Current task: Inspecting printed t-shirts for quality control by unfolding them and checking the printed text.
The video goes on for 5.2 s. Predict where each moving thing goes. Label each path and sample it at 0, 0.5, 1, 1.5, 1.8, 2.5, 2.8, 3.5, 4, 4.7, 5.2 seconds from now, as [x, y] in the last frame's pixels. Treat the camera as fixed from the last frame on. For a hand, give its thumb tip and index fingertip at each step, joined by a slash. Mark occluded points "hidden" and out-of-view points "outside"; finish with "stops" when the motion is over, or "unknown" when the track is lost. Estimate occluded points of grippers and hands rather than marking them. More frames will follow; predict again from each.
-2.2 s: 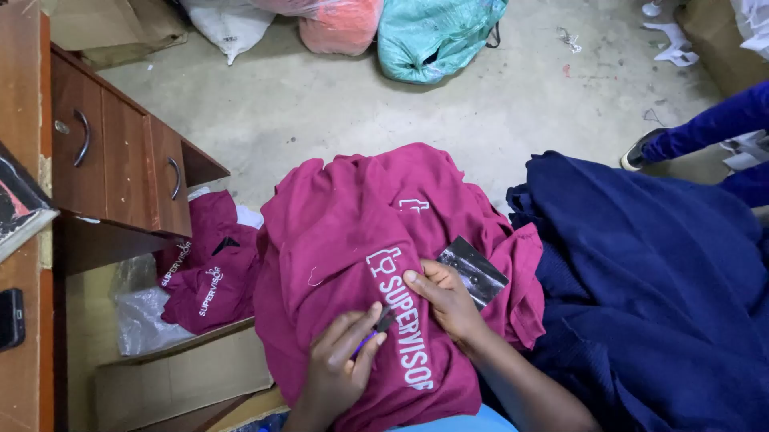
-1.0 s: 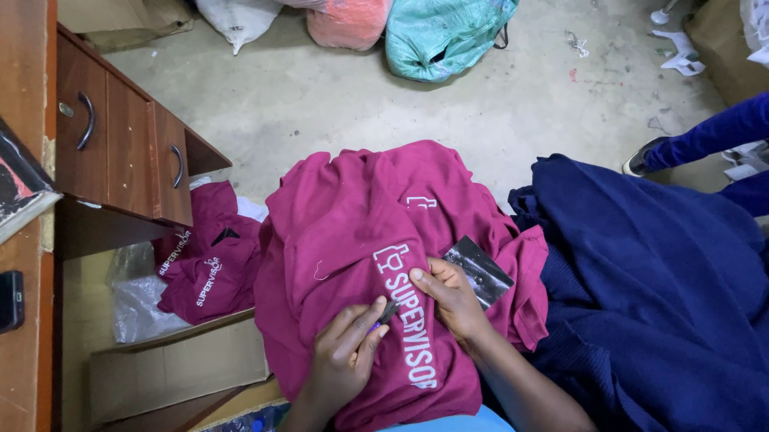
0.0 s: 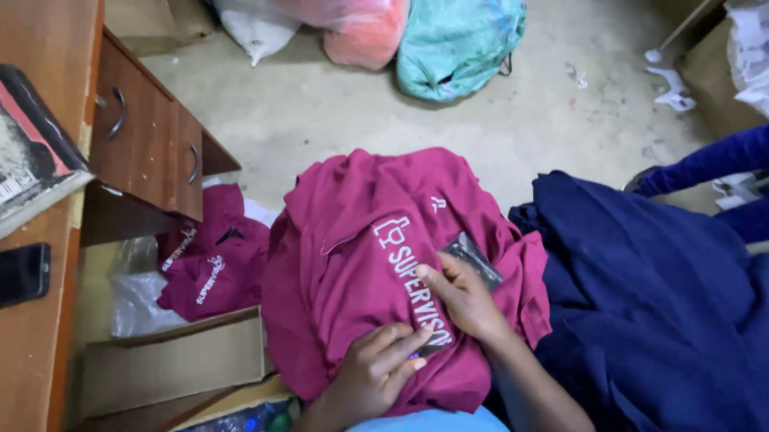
purple-handled thread snips: [422, 352] [407, 303] [413, 297] [411, 293] [401, 311] [401, 312] [398, 311] [419, 330] stops
magenta SUPERVISOR shirt with bottle-and-glass logo: [379, 288] [389, 279] [392, 276] [392, 276] [391, 275] [388, 276] [387, 278] [389, 282] stops
left hand: [421, 359]/[429, 328] [409, 306]/[408, 278] [413, 303]/[412, 276] [409, 299]/[411, 275] [402, 316]/[403, 287] [403, 316]/[400, 288] [398, 317]/[395, 291] [424, 334]/[422, 305] stops
right hand: [420, 271]/[408, 266] [428, 259]/[433, 286] [428, 256]/[441, 285] [427, 259]/[439, 285] [433, 256]/[428, 274] [432, 253]/[420, 272] [432, 255]/[421, 275] [426, 259]/[438, 284] [425, 259]/[437, 284] [427, 256]/[430, 282] [425, 257]/[439, 286]

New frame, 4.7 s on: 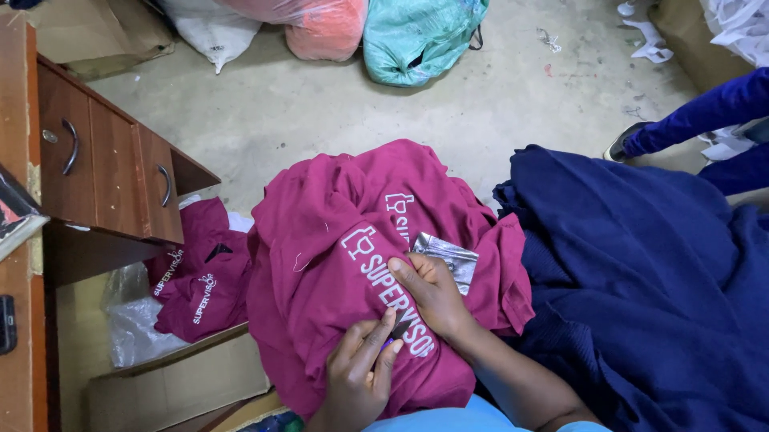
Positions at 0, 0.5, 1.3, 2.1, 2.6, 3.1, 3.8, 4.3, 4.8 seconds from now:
purple-handled thread snips: [393, 336] [393, 336] [395, 326] [402, 350] [406, 339] [406, 337] [400, 354] [404, 347] [395, 364]
left hand: [397, 342]/[390, 313] [397, 341]/[391, 312] [392, 335]/[391, 312] [405, 355]/[402, 324] [400, 348]/[402, 326] [400, 346]/[401, 325] [399, 361]/[401, 332] [398, 355]/[400, 332] [399, 370]/[394, 340]
right hand: [390, 261]/[397, 288] [389, 263]/[406, 291] [391, 264]/[404, 290] [389, 268]/[412, 293] [390, 268]/[411, 296] [390, 270]/[404, 298] [391, 269]/[404, 297] [390, 269]/[403, 297] [398, 263]/[399, 287]

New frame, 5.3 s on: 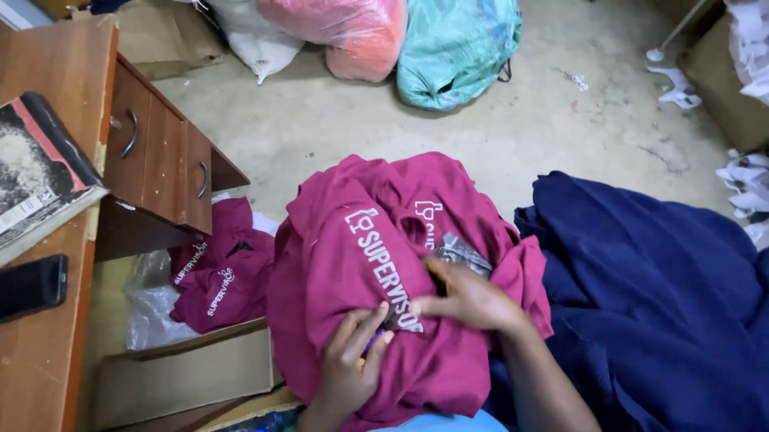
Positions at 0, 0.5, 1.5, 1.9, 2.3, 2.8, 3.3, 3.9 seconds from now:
purple-handled thread snips: [383, 329] [422, 350] [411, 318] [399, 326] stops
magenta SUPERVISOR shirt with bottle-and-glass logo: [370, 282] [371, 282] [377, 275] [379, 272] stops
left hand: [386, 333]/[384, 305] [419, 357]/[426, 327] [407, 324]/[414, 296] [400, 330]/[397, 304] [400, 329]/[397, 304] stops
right hand: [409, 308]/[412, 257] [410, 274]/[394, 272] [405, 285]/[399, 272] [412, 281]/[406, 268] stops

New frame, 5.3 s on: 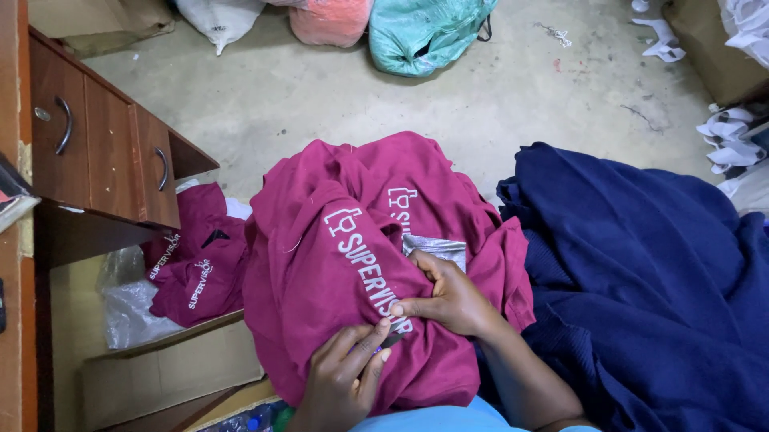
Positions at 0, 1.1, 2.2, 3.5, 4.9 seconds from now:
purple-handled thread snips: [386, 344] [384, 342] [386, 334] hidden [210, 427]
magenta SUPERVISOR shirt with bottle-and-glass logo: [353, 281] [350, 281] [350, 280] [251, 238] hidden
magenta SUPERVISOR polo shirt with ornate O logo: [202, 278] [202, 278] [202, 278] [180, 261] [262, 279]
left hand: [385, 350]/[387, 322] [382, 348]/[387, 323] [378, 343]/[381, 321] [240, 258]/[243, 259] [233, 423]/[278, 408]
right hand: [391, 310]/[393, 280] [390, 308]/[389, 276] [388, 306]/[384, 271] [273, 237]/[256, 207] [426, 277]/[430, 229]

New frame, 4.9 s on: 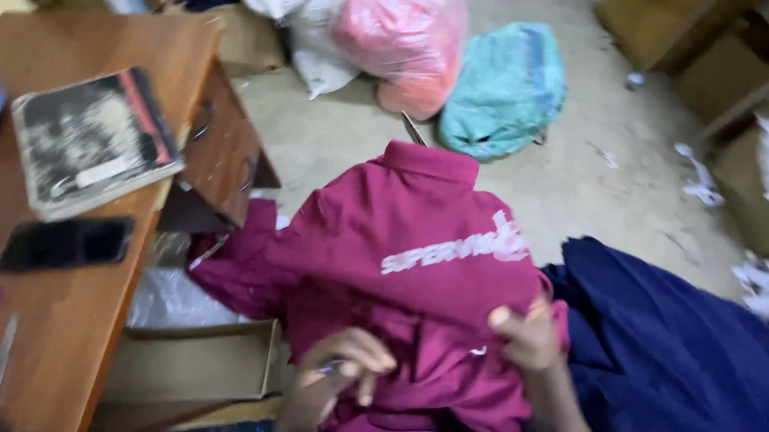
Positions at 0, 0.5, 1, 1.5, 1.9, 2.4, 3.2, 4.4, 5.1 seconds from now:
purple-handled thread snips: [329, 367] [436, 397] [351, 335] [358, 326] [400, 325] [455, 384] [443, 335] [440, 324] [442, 323]
magenta SUPERVISOR polo shirt with ornate O logo: [408, 258] [450, 298] [469, 310] [469, 320] [505, 328] [493, 311] [458, 306] [455, 296] [456, 296]
left hand: [352, 367]/[380, 371] [437, 383]/[467, 375] [372, 322]/[375, 286] [380, 315]/[383, 281] [426, 311]/[436, 258] [428, 357]/[483, 330] [441, 351]/[446, 308] [443, 331]/[449, 303] [444, 332]/[448, 305]
right hand: [495, 313]/[502, 275] [541, 294]/[551, 277] [541, 376]/[559, 402] [499, 279]/[486, 272] [533, 342]/[554, 359] [518, 327]/[489, 313] [477, 327]/[462, 327] [472, 326]/[467, 321] [470, 327]/[467, 321]

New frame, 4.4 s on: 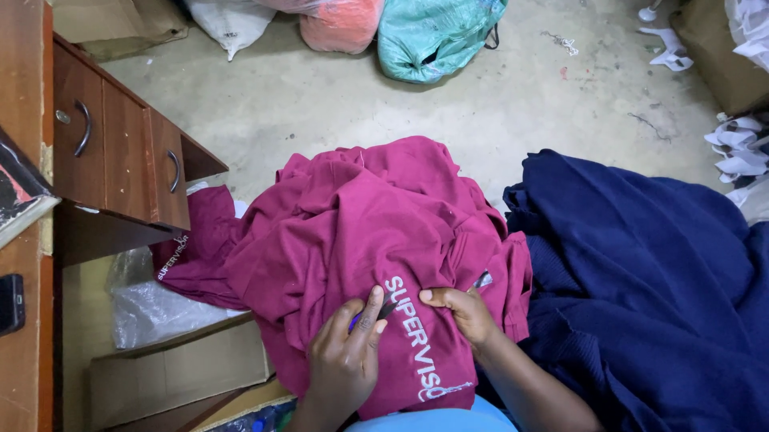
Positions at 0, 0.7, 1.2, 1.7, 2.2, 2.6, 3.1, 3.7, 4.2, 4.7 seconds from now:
purple-handled thread snips: [374, 316] [374, 316] [372, 318] [370, 318] [377, 334] [377, 333] [379, 333] [379, 332] [379, 331] [384, 327]
left hand: [380, 321]/[378, 291] [379, 325]/[377, 294] [381, 315]/[383, 295] [379, 313]/[381, 294] [384, 338]/[383, 311] [383, 339]/[383, 312] [383, 341]/[384, 311] [386, 340]/[385, 310] [384, 330]/[387, 309] [386, 331]/[391, 309]

